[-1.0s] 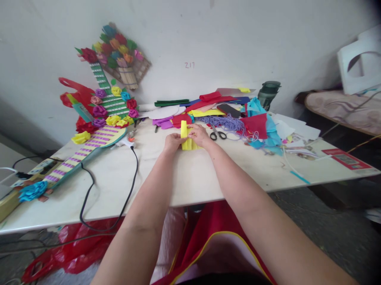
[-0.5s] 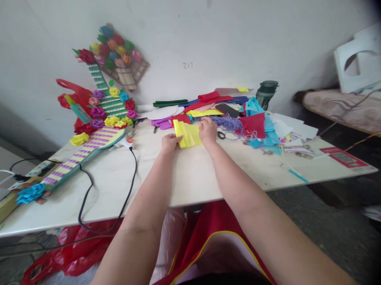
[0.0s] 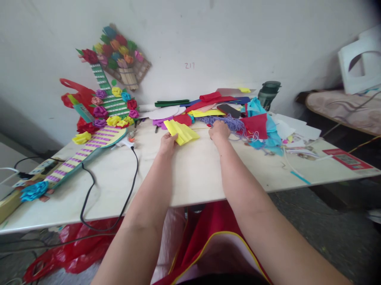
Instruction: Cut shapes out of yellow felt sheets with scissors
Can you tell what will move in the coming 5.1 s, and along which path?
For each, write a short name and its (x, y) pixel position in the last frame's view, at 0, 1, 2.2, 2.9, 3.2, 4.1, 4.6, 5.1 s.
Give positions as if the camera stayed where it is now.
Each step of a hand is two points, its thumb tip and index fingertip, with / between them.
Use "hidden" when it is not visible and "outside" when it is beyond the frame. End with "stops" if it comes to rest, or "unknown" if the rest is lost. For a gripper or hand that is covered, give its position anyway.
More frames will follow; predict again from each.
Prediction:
folded yellow sheet: (181, 132) (176, 132) (169, 132) (168, 131) (167, 131) (164, 131) (167, 130) (168, 131)
black-handled scissors: (216, 135) (211, 137) (207, 133) (190, 130) (192, 136) (191, 141) (188, 141) (188, 140)
left hand: (180, 134)/(178, 131) (175, 133)/(174, 129) (169, 133)/(167, 129) (168, 133)/(166, 129) (167, 133)/(165, 128) (165, 133)/(164, 127) (169, 132)/(168, 126) (169, 132)/(168, 127)
right hand: (213, 129)/(213, 126) (211, 137)/(215, 132) (203, 131)/(208, 133) (185, 127)/(188, 131) (188, 136)/(193, 139) (190, 143)/(193, 146) (184, 142)/(188, 144) (183, 140)/(187, 144)

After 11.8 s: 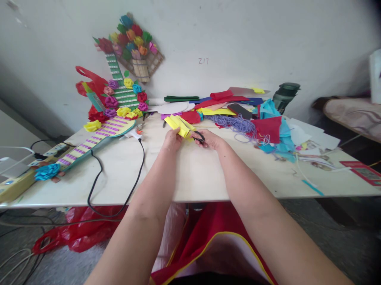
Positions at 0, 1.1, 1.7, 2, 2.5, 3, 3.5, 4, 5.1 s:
left hand: (180, 128)/(180, 122) (174, 125)/(173, 122) stops
right hand: (190, 133)/(193, 138) (189, 137)/(191, 140) (188, 135)/(190, 141) (188, 134)/(190, 140) (188, 134)/(190, 140) (188, 137)/(190, 140) (185, 140)/(190, 132) (185, 142)/(193, 132) (188, 136)/(188, 139)

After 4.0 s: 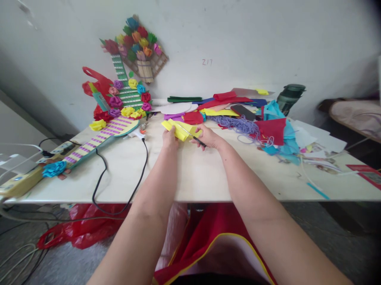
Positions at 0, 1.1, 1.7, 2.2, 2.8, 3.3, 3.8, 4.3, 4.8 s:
right hand: (188, 142)/(196, 132) (191, 136)/(191, 139) (192, 136)/(195, 138) (193, 138)/(193, 131) (193, 141)/(191, 129) (193, 135)/(196, 141) stops

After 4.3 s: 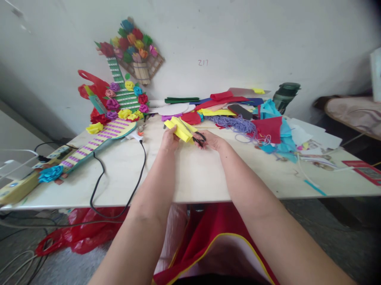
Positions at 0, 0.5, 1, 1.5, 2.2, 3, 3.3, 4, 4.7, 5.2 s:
right hand: (190, 133)/(195, 140) (190, 134)/(195, 140) (189, 134)/(195, 140) (189, 135)/(193, 140) (189, 136)/(191, 140) (189, 134)/(195, 140) (189, 135)/(195, 140) (188, 138)/(193, 141) (185, 141)/(191, 141) (186, 142)/(188, 129)

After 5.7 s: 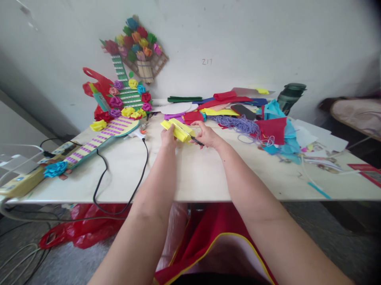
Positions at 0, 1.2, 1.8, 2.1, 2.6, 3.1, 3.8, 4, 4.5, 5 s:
left hand: (174, 124)/(172, 123) (180, 122)/(179, 123) stops
right hand: (189, 142)/(190, 126) (189, 133)/(194, 140) (189, 134)/(194, 139) (190, 134)/(194, 138) (190, 135)/(194, 138) (190, 134)/(194, 138) (190, 134)/(194, 138) (189, 135)/(192, 138) (190, 135)/(194, 139) (190, 135)/(196, 138)

